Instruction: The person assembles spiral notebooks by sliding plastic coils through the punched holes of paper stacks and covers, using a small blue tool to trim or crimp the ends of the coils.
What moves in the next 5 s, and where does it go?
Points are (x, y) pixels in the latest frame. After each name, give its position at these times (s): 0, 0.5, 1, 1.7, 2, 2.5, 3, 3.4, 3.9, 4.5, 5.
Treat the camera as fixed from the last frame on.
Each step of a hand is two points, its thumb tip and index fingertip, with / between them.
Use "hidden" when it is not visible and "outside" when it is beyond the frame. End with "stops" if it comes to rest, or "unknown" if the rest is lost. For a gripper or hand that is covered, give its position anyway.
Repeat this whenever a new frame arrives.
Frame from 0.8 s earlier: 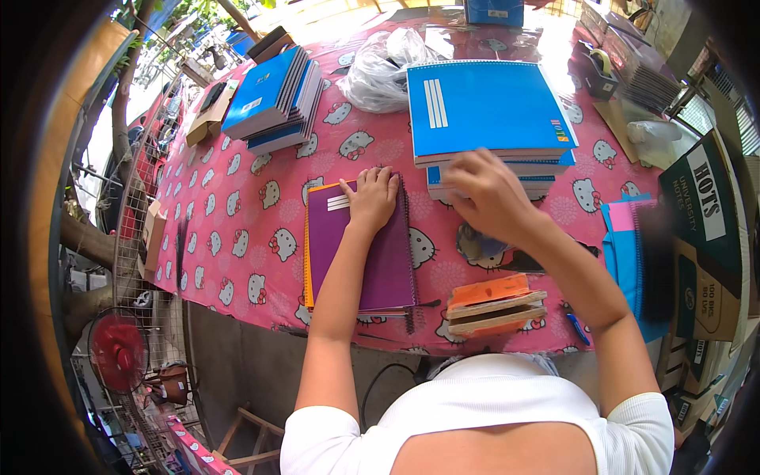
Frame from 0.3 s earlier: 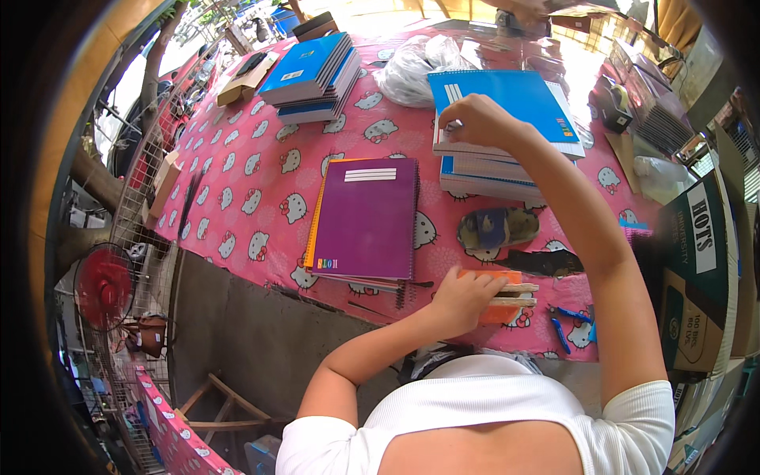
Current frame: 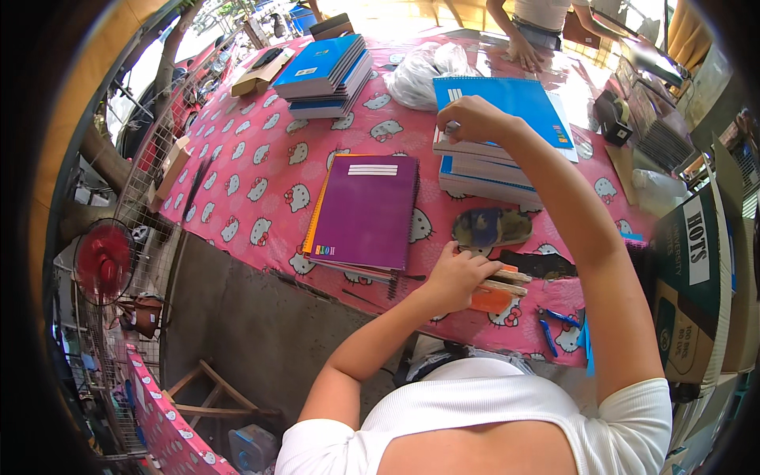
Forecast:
light blue notebook with punched holes: (503, 114) (502, 112) (505, 116) (515, 73) (509, 93) (507, 239) (477, 264) (479, 267) (486, 269) stops
black plastic spiral coil: hidden hidden hidden hidden hidden hidden hidden hidden (625, 263) (601, 295) (601, 296)
left hand: (468, 288)/(497, 264) (429, 126)/(433, 130) (443, 126)/(445, 125) (457, 61)/(444, 54) (464, 80)/(446, 68) (449, 237)/(436, 213) (543, 292)/(551, 248) (554, 279)/(547, 264) (553, 272)/(544, 267) (555, 278)/(550, 273) (552, 283)/(553, 272)
right hand: (452, 141)/(443, 130) (452, 135)/(446, 124) (542, 93)/(556, 102) (567, 114)/(574, 94) (554, 136)/(561, 113) (528, 286)/(536, 271) (582, 278)/(591, 268) (641, 267)/(648, 273) (621, 255)/(623, 242) (571, 276)/(573, 261) (578, 282)/(575, 268)

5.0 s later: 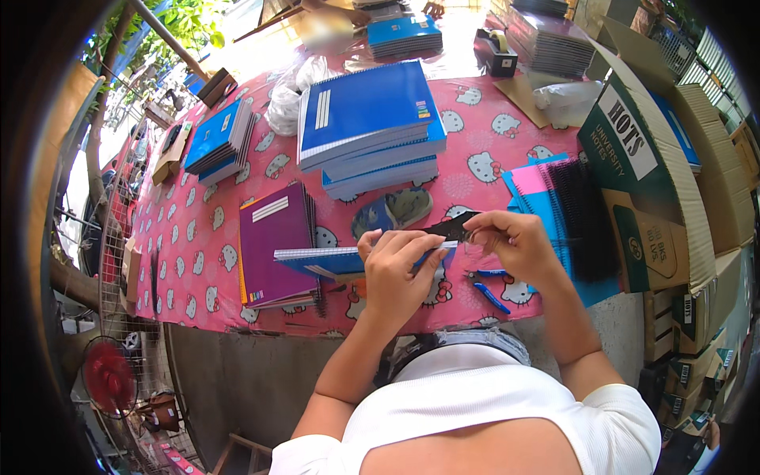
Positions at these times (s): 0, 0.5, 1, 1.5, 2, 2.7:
light blue notebook with punched holes: (362, 261) (363, 259) (370, 281) (366, 274) stops
black plastic spiral coil: (513, 240) (505, 244) (504, 273) (505, 268) (499, 249) (480, 245)
left hand: (442, 249)/(438, 238) (441, 255)/(437, 243) (439, 300)/(442, 287) (443, 282)/(437, 268) (437, 267)/(429, 253) (437, 263)/(428, 244)
right hand: (479, 235)/(467, 224) (469, 242)/(459, 235) (470, 285)/(461, 274) (471, 280)/(466, 271) (470, 261)/(458, 227) (450, 251)/(452, 240)

